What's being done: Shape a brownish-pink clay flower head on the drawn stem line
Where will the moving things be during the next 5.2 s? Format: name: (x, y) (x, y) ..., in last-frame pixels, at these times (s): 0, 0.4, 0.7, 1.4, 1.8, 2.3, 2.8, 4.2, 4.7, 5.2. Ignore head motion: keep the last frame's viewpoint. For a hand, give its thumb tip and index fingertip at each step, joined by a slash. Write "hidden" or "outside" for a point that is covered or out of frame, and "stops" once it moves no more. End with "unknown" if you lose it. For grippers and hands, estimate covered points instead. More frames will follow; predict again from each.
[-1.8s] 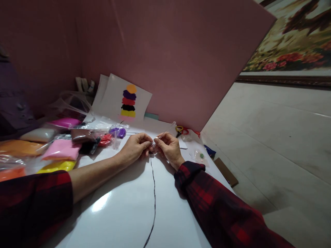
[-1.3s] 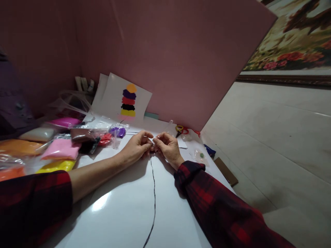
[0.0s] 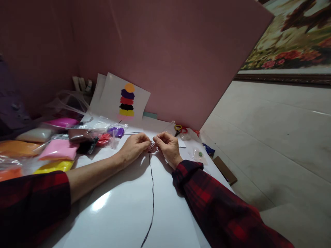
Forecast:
left hand: (153, 143)/(149, 145) (151, 143)/(149, 145) (153, 142)/(152, 145) (143, 136)/(144, 135) (142, 132)/(141, 138) (144, 133)/(142, 139) (146, 135)/(142, 138) (149, 131)/(142, 145) (149, 133)/(142, 146) (152, 136)/(143, 149)

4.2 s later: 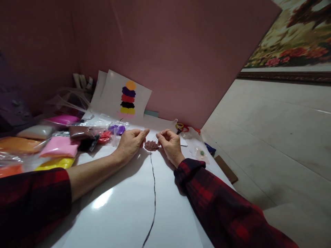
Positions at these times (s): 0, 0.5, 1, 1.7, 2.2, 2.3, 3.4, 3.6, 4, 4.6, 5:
clear plastic sculpting tool: (167, 131) (166, 131) (163, 131) (162, 132) (162, 132) (162, 132) (163, 132) (163, 132) (162, 133) stops
left hand: (151, 129)/(144, 143) (151, 130)/(144, 144) (153, 134)/(144, 147) (153, 134)/(144, 147) (153, 134)/(145, 146) (153, 135)/(145, 146) (154, 137)/(148, 142) (153, 137)/(147, 142) (150, 135)/(146, 145) (151, 134)/(146, 146) (152, 133)/(145, 146)
right hand: (157, 134)/(160, 138) (156, 135)/(159, 139) (154, 136)/(157, 140) (153, 137)/(156, 141) (152, 137)/(156, 141) (152, 137)/(156, 141) (153, 138)/(156, 141) (153, 138)/(156, 141) (152, 138)/(155, 142) stops

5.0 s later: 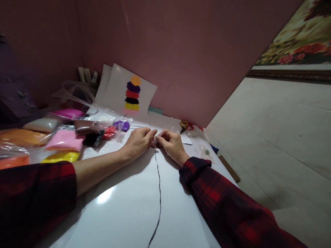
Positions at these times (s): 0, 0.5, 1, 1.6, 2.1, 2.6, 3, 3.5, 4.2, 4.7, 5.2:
clear plastic sculpting tool: (165, 130) (171, 129) (171, 128) (170, 128) (177, 129) (173, 128) (171, 128) (170, 128) (170, 128) (172, 127) (169, 128)
left hand: (157, 130)/(150, 143) (151, 126)/(150, 134) (152, 125)/(149, 136) (150, 130)/(150, 132) (153, 125)/(150, 139) (158, 127)/(150, 142) stops
right hand: (156, 136)/(159, 140) (160, 132)/(161, 135) (162, 131)/(164, 136) (161, 132)/(163, 136) (167, 128)/(168, 132) (166, 133)/(167, 136) (166, 135)/(167, 139) stops

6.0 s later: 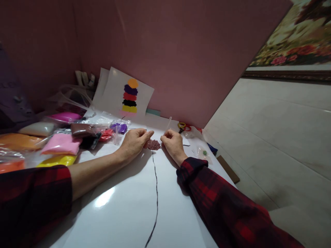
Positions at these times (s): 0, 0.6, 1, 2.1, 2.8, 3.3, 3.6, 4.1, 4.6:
left hand: (154, 131)/(148, 143) (154, 131)/(148, 143) (154, 130)/(148, 143) (145, 129)/(145, 129) (150, 125)/(144, 143) (146, 127)/(145, 135) (144, 129)/(144, 133) (144, 130)/(146, 133) (146, 133)/(148, 134)

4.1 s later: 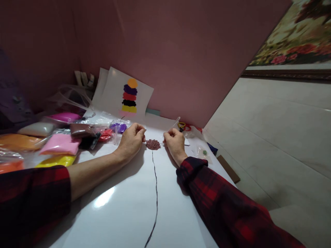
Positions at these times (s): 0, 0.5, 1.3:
left hand: (144, 130)/(145, 133) (145, 133)/(148, 134) (150, 137)/(150, 141)

